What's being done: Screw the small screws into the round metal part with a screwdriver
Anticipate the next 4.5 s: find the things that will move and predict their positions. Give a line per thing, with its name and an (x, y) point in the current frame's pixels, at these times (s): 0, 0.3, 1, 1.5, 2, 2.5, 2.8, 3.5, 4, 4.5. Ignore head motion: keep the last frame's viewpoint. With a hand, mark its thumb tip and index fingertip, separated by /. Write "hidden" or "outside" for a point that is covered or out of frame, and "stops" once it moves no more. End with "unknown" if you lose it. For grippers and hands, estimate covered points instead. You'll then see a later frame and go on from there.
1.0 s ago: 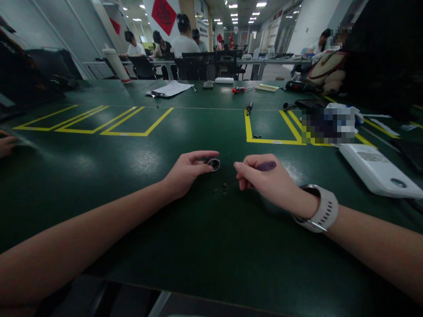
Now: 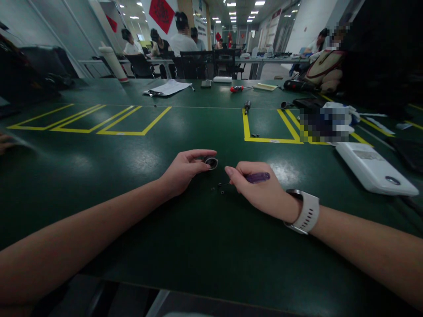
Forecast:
round metal part: (211, 163) (209, 163) (208, 166) (209, 167) (206, 165) (208, 162) (208, 162) (212, 154) (210, 158) (210, 163)
purple-handled screwdriver: (252, 178) (246, 192) (235, 194) (234, 196) (251, 180) (252, 172) (252, 171) (246, 175) (248, 183) (242, 186)
right hand: (225, 171)/(234, 188) (222, 186)/(229, 196) (217, 190)/(218, 191) (216, 190)/(219, 192) (225, 174)/(226, 186) (228, 166)/(229, 183) (228, 167)/(231, 185) (219, 172)/(225, 191) (226, 174)/(227, 182) (222, 179)/(221, 183)

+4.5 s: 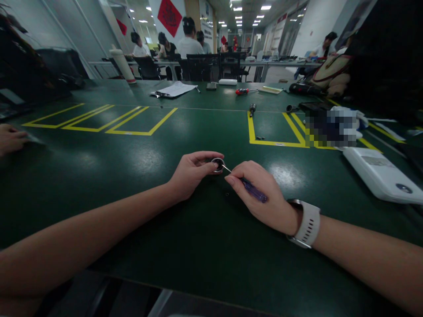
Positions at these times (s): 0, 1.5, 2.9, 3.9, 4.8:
purple-handled screwdriver: (251, 188) (266, 176) (264, 192) (265, 185) (244, 193)
right hand: (230, 181)/(229, 185) (238, 167)/(245, 192) (234, 179)/(240, 201) (237, 171)/(235, 182) (227, 186)/(227, 187)

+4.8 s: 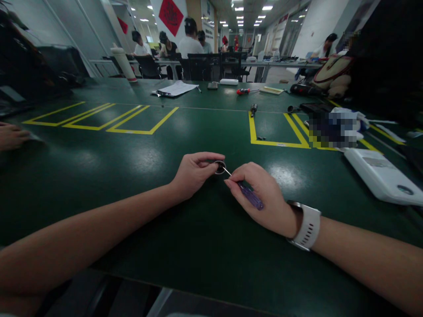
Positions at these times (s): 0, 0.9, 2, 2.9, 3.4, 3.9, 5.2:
round metal part: (219, 167) (219, 167) (219, 167) (215, 160) (213, 165) (211, 166) (222, 153)
purple-handled screwdriver: (247, 193) (244, 201) (243, 202) (257, 182) (257, 178) (251, 181) (260, 155)
left hand: (221, 166)/(226, 159) (221, 164)/(226, 157) (222, 165)/(226, 157) (220, 170)/(224, 153) (221, 171)/(215, 162) (219, 169)/(213, 168) (229, 156)/(226, 156)
right hand: (231, 185)/(230, 187) (229, 191)/(228, 194) (230, 191)/(228, 193) (236, 177)/(236, 178) (236, 178)/(234, 177) (235, 182)/(229, 181) (252, 150)/(245, 154)

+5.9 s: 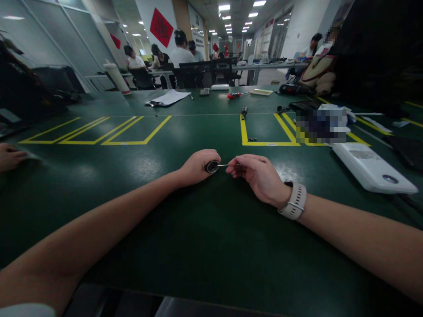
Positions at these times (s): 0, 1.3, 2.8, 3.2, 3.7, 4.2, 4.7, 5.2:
purple-handled screwdriver: (239, 166) (252, 166) (254, 164) (245, 168) (248, 167) (246, 169) (240, 165) (247, 166)
right hand: (236, 158)/(231, 166) (236, 160)/(232, 171) (242, 156)/(242, 169) (229, 167)/(223, 172) (233, 162)/(227, 169) (230, 166)/(225, 172) (236, 159)/(231, 165) (231, 163)/(227, 171)

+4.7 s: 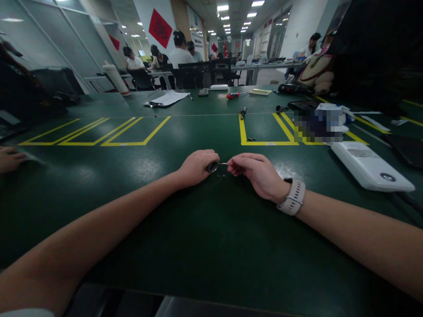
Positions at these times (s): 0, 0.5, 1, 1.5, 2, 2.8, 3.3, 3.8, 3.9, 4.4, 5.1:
round metal part: (212, 166) (213, 168) (212, 167) (199, 150) (180, 164) (212, 207) (215, 213) (220, 221) (220, 222) (219, 229) (220, 229)
purple-handled screwdriver: (239, 165) (245, 166) (240, 165) (231, 169) (242, 261) (277, 206) (292, 241) (294, 289) (292, 295) outside outside
small dark metal washer: hidden hidden hidden hidden hidden (237, 232) (238, 228) (222, 218) hidden hidden hidden
left hand: (213, 165)/(215, 169) (213, 165)/(214, 169) (212, 166)/(215, 168) (210, 153)/(204, 148) (199, 166)/(197, 158) (217, 215)/(211, 191) (219, 222)/(213, 196) (225, 226)/(222, 203) (226, 226)/(223, 204) (225, 226)/(226, 213) (227, 226)/(226, 210)
right hand: (234, 159)/(229, 165) (230, 163)/(225, 171) (235, 158)/(233, 167) (221, 171)/(215, 165) (236, 265)/(211, 255) (253, 206)/(253, 221) (260, 231)/(256, 247) (249, 264)/(241, 262) (247, 264)/(239, 263) (241, 285)/(242, 283) (234, 294)/(240, 292)

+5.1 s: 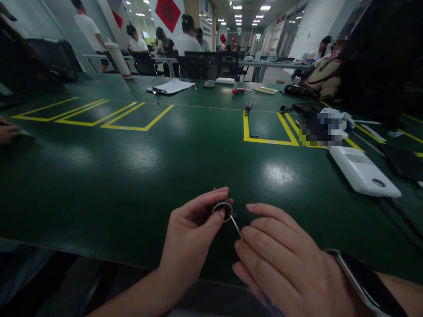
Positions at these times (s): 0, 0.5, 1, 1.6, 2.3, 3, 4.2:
round metal part: (222, 211) (224, 211) (224, 213) (206, 194) (217, 203) (226, 212) (216, 194)
purple-handled screwdriver: (266, 295) (259, 291) (264, 296) (283, 195) (305, 260) (287, 291) (279, 213)
small dark metal washer: (235, 215) (235, 215) (235, 215) (235, 215) (240, 198) hidden hidden
left hand: (229, 209)/(229, 195) (231, 210)/(232, 195) (231, 211)/(232, 198) (220, 203)/(209, 182) (226, 208)/(220, 184) (230, 210)/(230, 201) (217, 199)/(214, 182)
right hand: (235, 264)/(239, 265) (233, 262)/(240, 271) (237, 265)/(240, 271) (257, 191)/(255, 206) (268, 234)/(258, 238) (250, 260)/(245, 258) (252, 211)/(251, 229)

